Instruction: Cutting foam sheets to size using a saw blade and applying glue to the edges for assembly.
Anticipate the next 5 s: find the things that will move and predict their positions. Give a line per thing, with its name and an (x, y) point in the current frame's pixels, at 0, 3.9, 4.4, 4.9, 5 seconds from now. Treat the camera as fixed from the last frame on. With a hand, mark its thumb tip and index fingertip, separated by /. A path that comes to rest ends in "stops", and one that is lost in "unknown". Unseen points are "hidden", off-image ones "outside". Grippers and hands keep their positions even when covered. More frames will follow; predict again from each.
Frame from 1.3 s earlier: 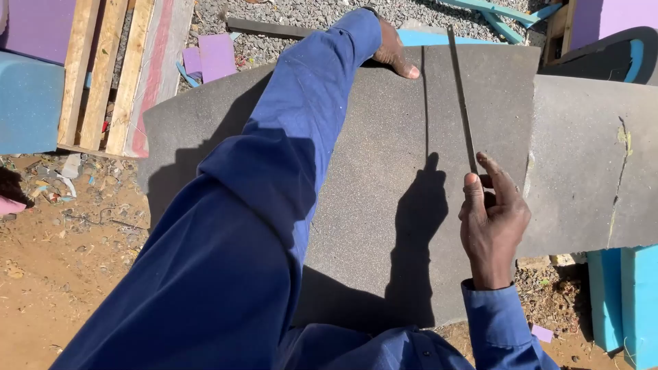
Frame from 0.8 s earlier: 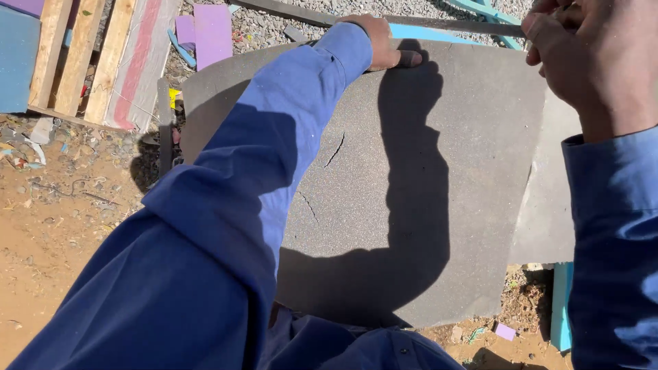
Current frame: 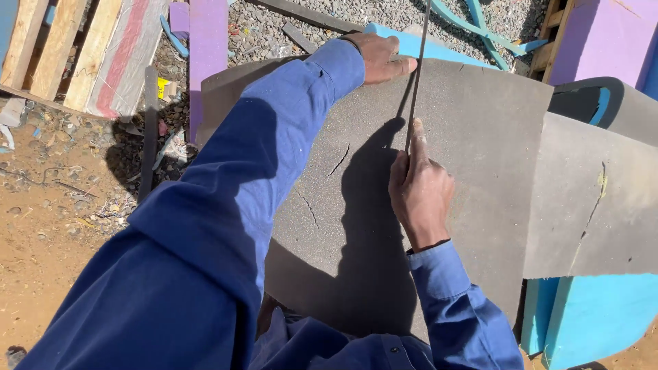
hacksaw blade: (417, 77) outside (508, 279) (572, 249) (563, 196)
large grey foam sheet: (339, 185) (228, 176) (363, 241) stops
left hand: (417, 65)/(392, 51) (189, 5)/(173, 26) (420, 185)/(377, 145) (428, 188)/(383, 150) (428, 187)/(382, 150)
right hand: (408, 154)/(420, 118) outside (461, 304)/(473, 314) (507, 286)/(530, 303) (514, 253)/(526, 254)

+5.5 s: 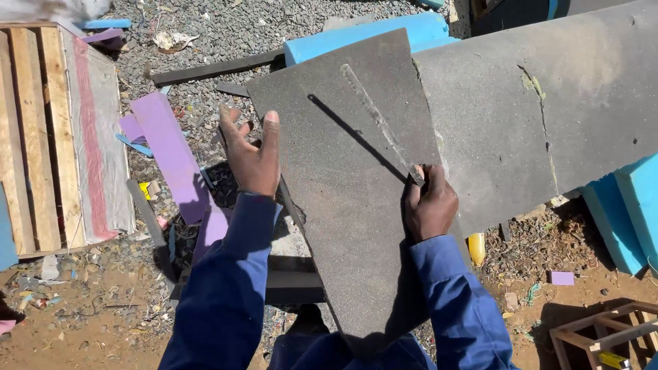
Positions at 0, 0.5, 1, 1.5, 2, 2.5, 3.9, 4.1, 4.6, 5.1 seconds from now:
hacksaw blade: (380, 123) (372, 135) (468, 65) (341, 143) (351, 223) (393, 126) (310, 335) hidden hidden hidden
left hand: (272, 116)/(219, 106) (303, 97)/(245, 90) (306, 91)/(244, 87) (337, 210)/(285, 200) (330, 220)/(284, 207) (330, 209)/(284, 202) (344, 320)/(338, 301) (344, 313)/(341, 299) (337, 302)/(332, 293) (342, 284)/(329, 285)
right hand: (417, 183)/(422, 172) (412, 170)/(417, 178) (442, 100)/(440, 118) (396, 173)/(409, 167) (414, 215)/(423, 210) (415, 177)/(423, 169) (307, 327)/(313, 305) (313, 305)/(314, 286) (327, 284)/(325, 278) (373, 283)/(385, 276)

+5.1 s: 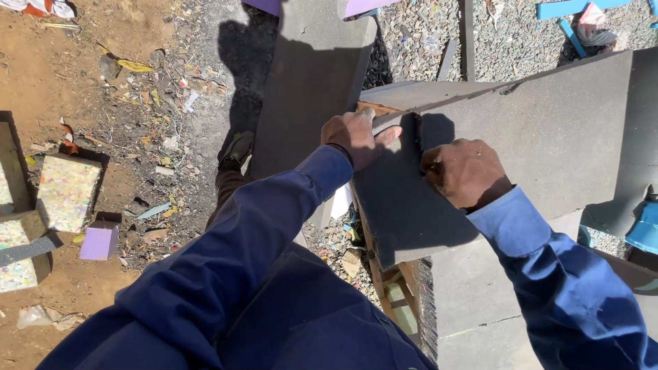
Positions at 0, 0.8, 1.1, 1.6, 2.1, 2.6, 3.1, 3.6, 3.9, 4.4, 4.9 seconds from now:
hacksaw blade: hidden (418, 208) (440, 261) (437, 267) outside outside (597, 50) (529, 61) (655, 76) (627, 81) (618, 81)
grey foam corner offcut: hidden (379, 188) (383, 190) (333, 57) outside outside stops
left hand: (390, 135)/(368, 124) (394, 129)/(362, 102) (396, 131)/(364, 108) (368, 17)/outside (620, 71)/(566, 57) (628, 66)/(589, 71) (633, 56)/(571, 72) (629, 56)/(578, 68) (624, 60)/(577, 68) (634, 49)/(574, 61) (591, 62)/(535, 79)
right hand: (428, 163)/(437, 174) (442, 233)/(422, 223) (458, 283)/(456, 266) (509, 331)/(491, 310) outside outside (655, 65)/(641, 63) (607, 80)/(595, 81) outside outside/(650, 96) outside/(654, 99)

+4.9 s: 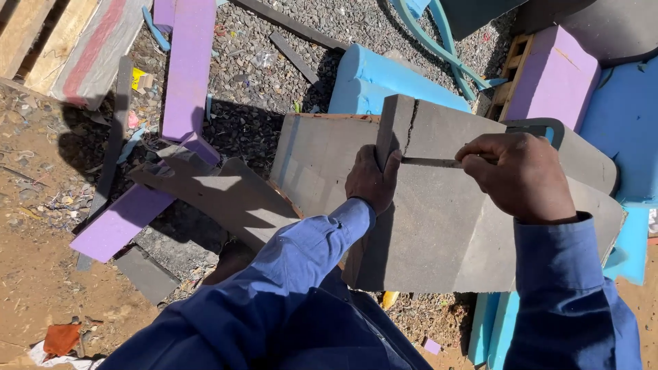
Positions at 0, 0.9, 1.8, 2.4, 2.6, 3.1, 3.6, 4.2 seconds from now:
hacksaw blade: (430, 162) (408, 237) (379, 288) (331, 292) (402, 271) (552, 166) (450, 98) (422, 96)
thick grey foam strip: (393, 128) (391, 156) (364, 174) (313, 135) (272, 99) (261, 153) stops
left hand: (400, 150)/(378, 153) (394, 162)/(370, 151) (372, 160)/(346, 148) (324, 128)/(297, 116) (311, 113)/(265, 96) (399, 111)/(400, 108) (404, 111)/(401, 116) (408, 107)/(400, 116)
right hand: (473, 161)/(462, 152) (458, 251)/(442, 250) (402, 305)/(394, 299) (370, 314)/(364, 308) (480, 325)/(461, 306) (626, 244)/(620, 224) (504, 78)/(488, 77) (445, 79)/(439, 86)

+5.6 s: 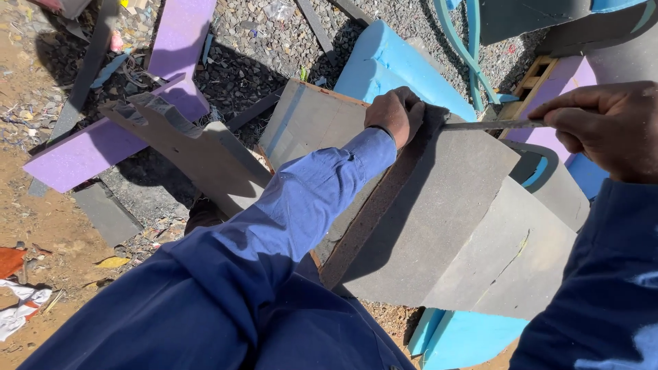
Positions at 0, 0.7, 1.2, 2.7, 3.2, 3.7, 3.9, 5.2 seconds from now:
hacksaw blade: (491, 124) (372, 177) (420, 108) (461, 133) (464, 132) (459, 140) (477, 148) (485, 168)
small grey foam scrap: (427, 111) (383, 84) (168, 48) hidden hidden hidden hidden hidden
left hand: (421, 104)/(413, 111) (362, 81)/(351, 66) (431, 164)/(423, 128) (426, 162)/(429, 127) (466, 116)/(444, 111) (441, 112)/(438, 98) (456, 116)/(439, 108) (452, 113)/(438, 98)
right hand: (548, 109)/(534, 118) (419, 168)/(406, 172) (484, 119)/(471, 101) (511, 141)/(485, 125) (491, 137)/(467, 126) (475, 139)/(460, 136) (525, 160)/(502, 146) (506, 171)/(487, 168)

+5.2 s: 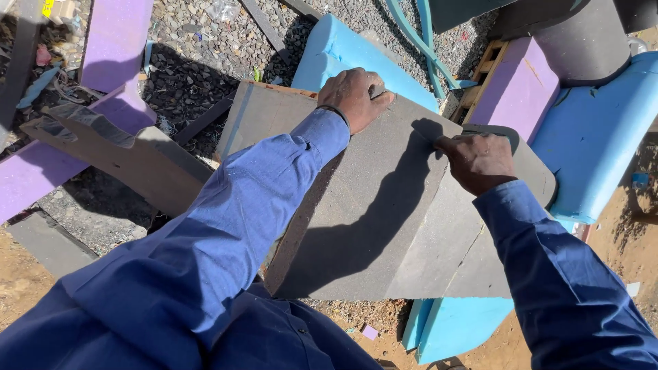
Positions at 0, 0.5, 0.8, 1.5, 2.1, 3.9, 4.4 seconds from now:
hacksaw blade: (435, 147) (443, 149) (454, 156) (495, 128) (379, 126) hidden hidden
large grey foam sheet: (129, 164) (129, 164) (129, 164) (129, 164) (129, 164) outside outside
short flat grey foam strip: hidden (419, 117) (418, 117) outside outside hidden hidden
left hand: (392, 93)/(378, 80) (388, 94)/(374, 80) (390, 90)/(378, 80) (259, 18)/(240, 36) (146, 73)/(122, 68) (251, 328)/(256, 312) outside/(338, 349)
right hand: (454, 148)/(437, 147) (469, 148)/(442, 141) (484, 167)/(464, 156) (516, 210)/(520, 198) (380, 189)/(386, 209) unknown

